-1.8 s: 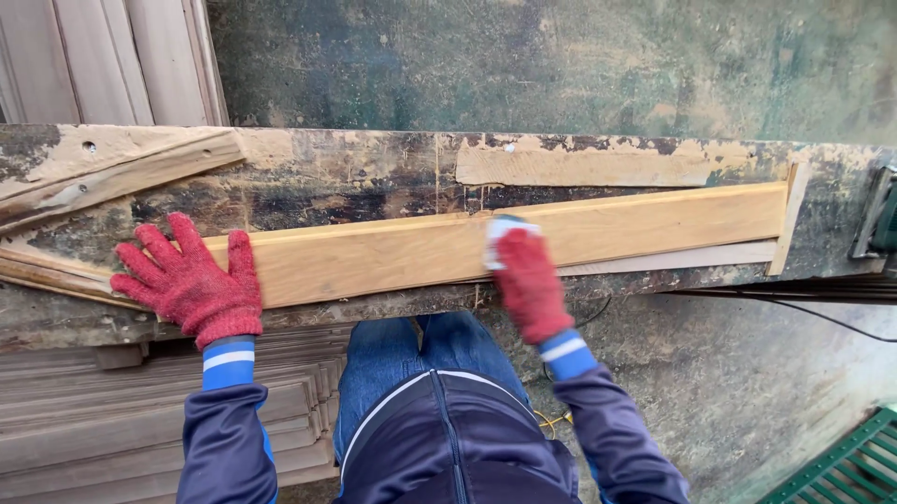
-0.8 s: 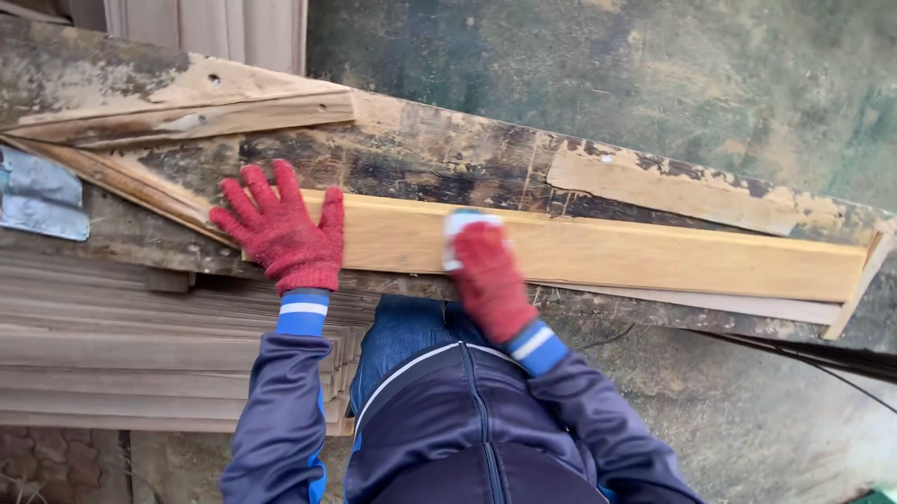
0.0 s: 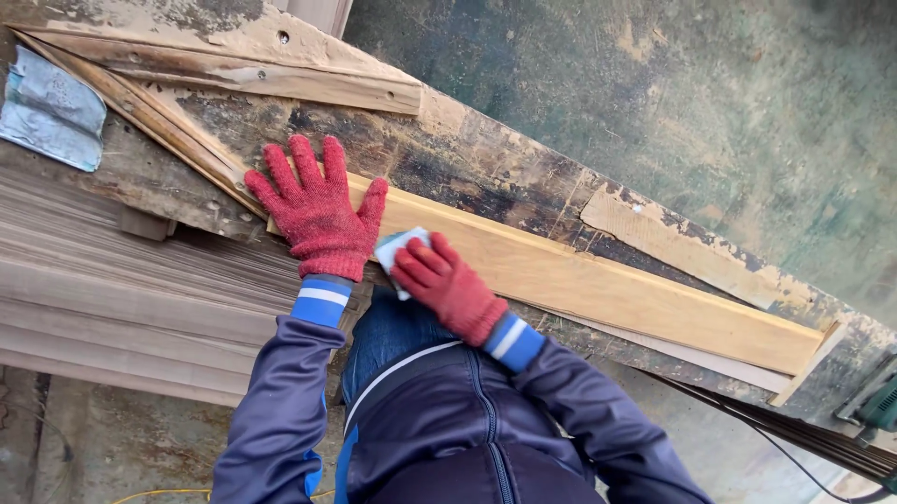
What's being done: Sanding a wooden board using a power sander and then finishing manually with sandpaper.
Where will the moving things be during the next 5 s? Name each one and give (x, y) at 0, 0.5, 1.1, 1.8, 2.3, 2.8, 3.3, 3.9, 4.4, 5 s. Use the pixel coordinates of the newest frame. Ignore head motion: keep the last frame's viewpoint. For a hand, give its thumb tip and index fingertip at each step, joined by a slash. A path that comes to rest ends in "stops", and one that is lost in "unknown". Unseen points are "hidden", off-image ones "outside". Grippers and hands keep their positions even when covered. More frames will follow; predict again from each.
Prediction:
folded blue-gray sandpaper: (401, 258) (399, 248) (541, 296) (587, 294) (652, 321) (640, 327) (635, 326) (702, 344) (624, 313) (568, 304)
left hand: (379, 184)/(329, 140) (381, 181)/(329, 137) (439, 180)/(424, 137) (504, 201)/(460, 159) (505, 209)/(461, 169) (501, 211)/(455, 172) (500, 211)/(455, 172) (498, 215)/(448, 175) (485, 214)/(439, 180) (497, 216)/(452, 180)
right hand: (411, 280)/(395, 267) (396, 274)/(380, 260) (552, 333)/(537, 303) (584, 326)/(581, 301) (634, 350)/(634, 323) (635, 354)/(629, 327) (630, 355)/(623, 328) (682, 366)/(684, 341) (622, 344)/(619, 315) (577, 338)/(568, 313)

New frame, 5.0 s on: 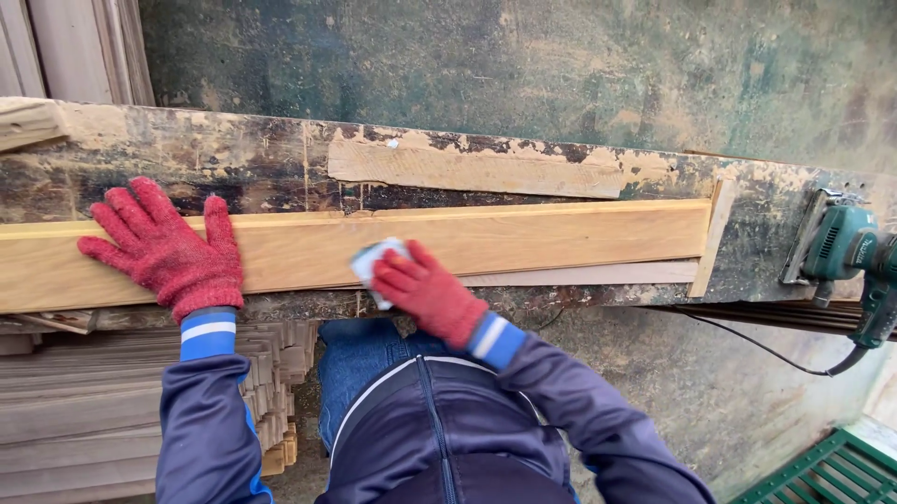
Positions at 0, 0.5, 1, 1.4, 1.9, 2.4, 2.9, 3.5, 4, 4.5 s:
folded blue-gray sandpaper: (378, 267) (462, 254) (283, 306) (255, 273) (59, 265) outside outside (15, 276) (103, 265) (148, 261)
left hand: (217, 202)/(139, 181) (234, 212)/(154, 192) (277, 301)/(274, 293) (203, 319)/(190, 310) outside outside outside outside outside (14, 224)/outside
right hand: (409, 300)/(377, 277) (450, 290)/(444, 270) (317, 331)/(283, 318) (242, 304)/(269, 268) (69, 276)/(80, 251) (14, 288)/(23, 266) outside/(0, 268) (25, 287)/(33, 271) (118, 274)/(121, 260) (161, 262)/(171, 250)

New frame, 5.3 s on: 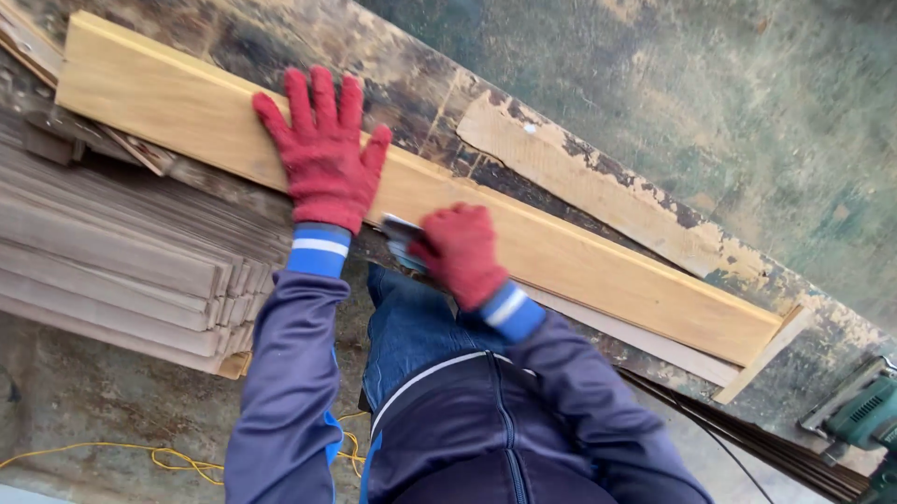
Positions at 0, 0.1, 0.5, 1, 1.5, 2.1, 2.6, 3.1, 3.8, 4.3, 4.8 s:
long light wooden board: (435, 207) (435, 207) (435, 207) (435, 207) (435, 207) (435, 207) (435, 207) (435, 207) (435, 207) (435, 207) (448, 233)
folded blue-gray sandpaper: (402, 241) (410, 250) (434, 260) (541, 290) (586, 307) (569, 307) (627, 337) (732, 362) (692, 358) (802, 360) (762, 402)
left hand: (389, 137)/(351, 81) (393, 140)/(356, 86) (394, 143)/(365, 92) (399, 142)/(371, 92) (409, 147)/(378, 95) (566, 216)/(543, 167) (558, 236)/(538, 193) (548, 237)/(533, 197) (535, 237)/(511, 199) (552, 246)/(522, 197) (558, 305)/(554, 224)
right hand: (419, 253)/(439, 244) (423, 259)/(442, 250) (437, 266)/(459, 261) (534, 295)/(561, 300) (580, 310)/(607, 313) (566, 306)/(583, 295) (670, 339)/(690, 336) (725, 363)/(747, 366) (695, 359)/(714, 358) (803, 376)/(822, 380) (747, 406)/(758, 422)

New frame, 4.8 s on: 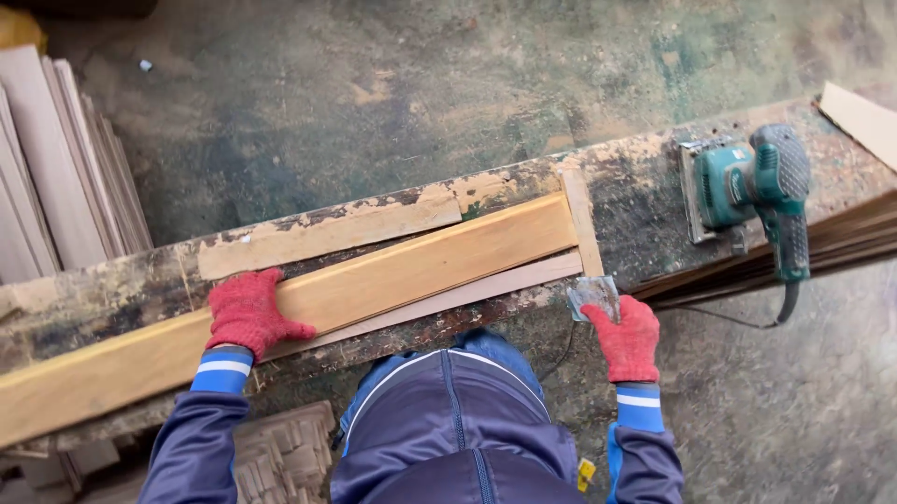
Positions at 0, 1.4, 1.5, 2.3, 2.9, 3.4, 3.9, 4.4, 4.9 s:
long light wooden board: (231, 333) (185, 314) (176, 310) (354, 291) (352, 294) (305, 307) (230, 306) (182, 315) (173, 316)
folded blue-gray sandpaper: (593, 297) (620, 285) (636, 291) (548, 326) (486, 307) (295, 318) (179, 334) (170, 326) (163, 332)
right hand: (579, 310)/(609, 317) (604, 296)/(625, 287) (615, 303)/(641, 294) (546, 345)/(550, 320) (487, 323)/(489, 296) (292, 338)/(304, 312) (172, 352)/(197, 324) (160, 345)/(186, 321) (150, 348)/(179, 324)

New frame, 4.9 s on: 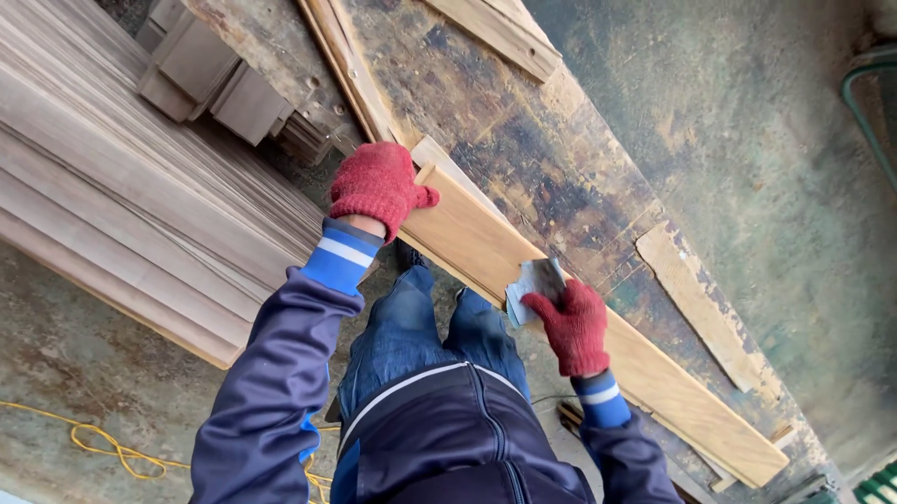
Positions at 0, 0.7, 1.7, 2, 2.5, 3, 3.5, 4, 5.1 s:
long light wooden board: (589, 319) (586, 323) (569, 316) (577, 317) (577, 312) (573, 317) (574, 324) (587, 329) (598, 333)
folded blue-gray sandpaper: (535, 288) (494, 264) (476, 249) (446, 220) (435, 196) (427, 204) (414, 236) (406, 236) (563, 336)
left hand: (428, 195)/(403, 179) (424, 188)/(395, 176) (393, 198)/(382, 213) (393, 196)/(384, 219) (393, 189)/(381, 205) (395, 192)/(383, 206) (398, 197)/(383, 221) (399, 192)/(383, 209) (487, 199)/(468, 142)
right hand: (514, 289)/(552, 299) (482, 266)/(520, 278) (460, 247)/(498, 258) (438, 223)/(477, 227) (427, 207)/(471, 212) (417, 217)/(460, 221) (414, 240)/(447, 245) (410, 243)/(441, 245) (556, 337)/(582, 354)

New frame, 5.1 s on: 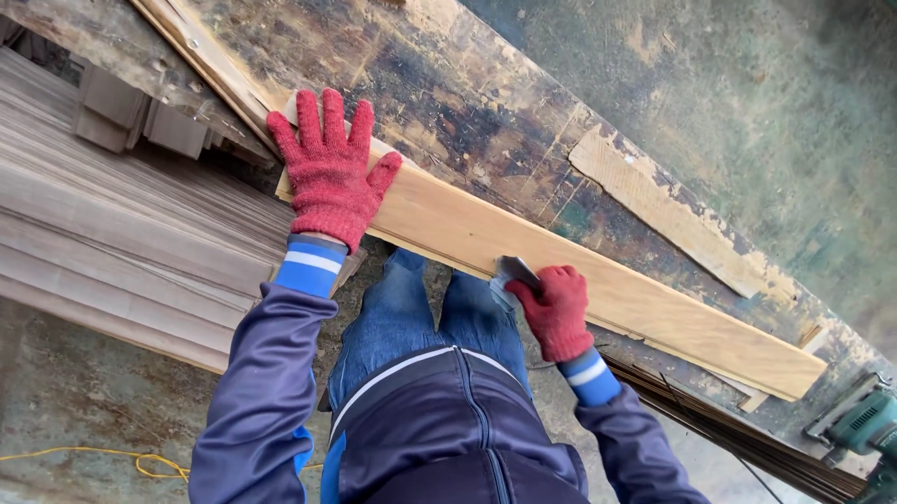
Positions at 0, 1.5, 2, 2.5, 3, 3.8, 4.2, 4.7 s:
long light wooden board: (547, 270) (564, 292) (566, 294) (573, 291) (572, 287) (559, 288) (569, 292) (558, 293)
folded blue-gray sandpaper: (513, 281) (530, 310) (595, 325) (523, 283) (496, 272) (585, 311) (486, 241) (561, 277)
left hand: (395, 157)/(359, 102) (451, 178)/(416, 137) (448, 175)/(415, 137) (451, 177)/(417, 139) (450, 179)/(416, 140) (452, 177)/(417, 138) (444, 177)/(409, 136) (432, 172)/(382, 134)
right hand: (507, 285)/(535, 296) (521, 309)/(550, 314) (579, 329)/(611, 339) (518, 282)/(548, 288) (495, 278)/(526, 276) (572, 315)/(608, 321) (485, 249)/(518, 245) (550, 275)/(581, 285)

